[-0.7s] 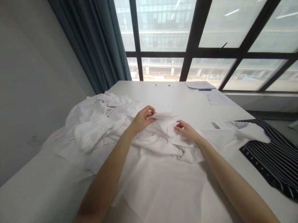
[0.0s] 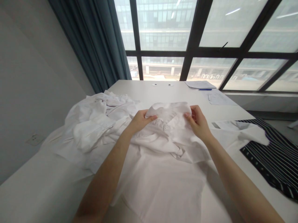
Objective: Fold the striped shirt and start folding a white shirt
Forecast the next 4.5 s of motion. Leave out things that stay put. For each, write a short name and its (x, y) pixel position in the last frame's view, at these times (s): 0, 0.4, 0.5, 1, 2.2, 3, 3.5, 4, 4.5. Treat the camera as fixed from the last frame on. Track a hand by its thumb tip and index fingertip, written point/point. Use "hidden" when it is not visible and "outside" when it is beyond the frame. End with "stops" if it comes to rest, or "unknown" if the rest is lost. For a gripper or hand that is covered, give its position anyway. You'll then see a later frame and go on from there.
left hand: (159, 117)/(154, 118) (162, 122)/(159, 119) (162, 120)/(157, 120) (155, 105)/(151, 115) (165, 117)/(165, 117) (167, 126)/(161, 119) (166, 125)/(161, 119) (160, 114)/(158, 118) (155, 106)/(156, 114)
right hand: (184, 114)/(186, 113) (178, 123)/(179, 122) (179, 122)/(180, 122) (186, 112)/(193, 124) (171, 126)/(173, 113) (173, 123)/(173, 124) (170, 130)/(170, 129) (174, 125)/(176, 125) (185, 113)/(185, 118)

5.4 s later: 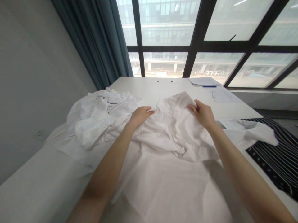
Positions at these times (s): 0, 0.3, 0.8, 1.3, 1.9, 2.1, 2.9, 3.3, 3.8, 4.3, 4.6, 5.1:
left hand: (155, 111)/(152, 114) (152, 103)/(154, 101) (160, 122)/(162, 117) (158, 118)/(159, 113) (158, 119)/(158, 113) unknown
right hand: (189, 106)/(192, 109) (190, 105)/(190, 99) (194, 123)/(194, 123) (205, 114)/(206, 115) (203, 123)/(199, 123) (205, 126)/(201, 122) (193, 118)/(190, 114) (187, 116)/(186, 111) (200, 127)/(195, 122) (190, 196)/(193, 201) (208, 195)/(213, 202) (222, 177)/(217, 175)

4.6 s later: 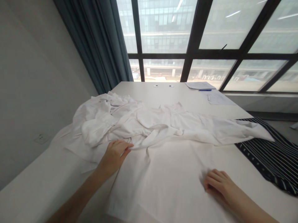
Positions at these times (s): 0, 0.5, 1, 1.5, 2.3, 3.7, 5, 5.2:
white button-up shirt: (168, 156) (166, 155) (164, 153) (163, 150) (164, 147) (165, 154) (168, 155) (168, 152)
left hand: (130, 148)/(133, 147) (137, 135)/(141, 130) (123, 117)/(127, 114) (132, 111)/(131, 108) (157, 120)/(157, 116) (126, 131)/(124, 132) (164, 133)/(165, 128) (165, 132)/(162, 123)
right hand: (204, 188)/(208, 194) (216, 170)/(212, 169) (200, 157)/(197, 147) (197, 127)/(191, 126) (176, 118)/(176, 113) (220, 151)/(217, 145) (181, 136)/(176, 130) (175, 135)/(173, 128)

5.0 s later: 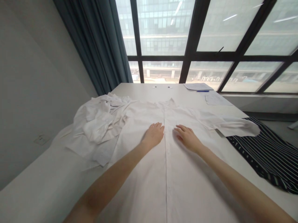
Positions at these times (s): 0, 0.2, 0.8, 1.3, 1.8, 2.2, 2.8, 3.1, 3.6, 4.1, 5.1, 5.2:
left hand: (162, 133)/(163, 128) (163, 132)/(161, 123) (150, 128)/(149, 121) (162, 136)/(163, 128) (163, 138)/(165, 129) (164, 139)/(166, 131) (166, 141)/(166, 130) (166, 142)/(166, 130) (165, 140)/(166, 130) (164, 139)/(165, 130) (159, 134)/(161, 126) (158, 133)/(160, 126)
right hand: (179, 135)/(174, 130) (173, 135)/(170, 128) (190, 129)/(189, 123) (177, 136)/(173, 130) (175, 140)/(169, 135) (175, 138)/(169, 133) (171, 143)/(164, 137) (172, 143)/(164, 139) (172, 143)/(164, 139) (172, 143)/(165, 140) (176, 138)/(171, 133) (176, 137)/(171, 132)

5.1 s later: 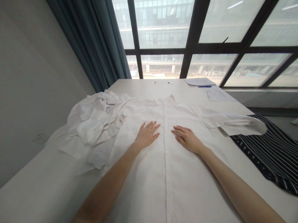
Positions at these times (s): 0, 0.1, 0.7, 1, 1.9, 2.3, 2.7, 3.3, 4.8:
left hand: (158, 133)/(161, 125) (158, 132)/(160, 125) (156, 132)/(159, 125) (159, 124)/(160, 118) (163, 123)/(163, 116) (164, 123)/(163, 117) (164, 123)/(163, 117) (162, 120)/(161, 113) (158, 115)/(155, 110)
right hand: (177, 137)/(171, 132) (177, 137)/(172, 131) (178, 137)/(174, 129) (178, 130)/(173, 127) (177, 110)/(178, 106) (180, 107)/(180, 105) (178, 107)/(178, 104) (171, 119)/(171, 114) (181, 116)/(180, 112)

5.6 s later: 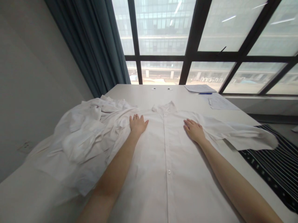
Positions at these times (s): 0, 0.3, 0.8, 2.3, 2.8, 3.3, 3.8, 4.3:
left hand: (147, 120)/(142, 116) (157, 124)/(153, 118) (163, 129)/(161, 121) (167, 132)/(166, 124) (164, 128)/(160, 119) (156, 110)/(151, 99) (156, 111)/(159, 106) (160, 118)/(161, 114)
right hand: (185, 126)/(184, 121) (183, 126)/(181, 122) (176, 130)/(172, 125) (178, 114)/(179, 107) (178, 111)/(177, 109) (179, 113)/(177, 112) (176, 114)/(174, 110) (174, 114)/(172, 114)

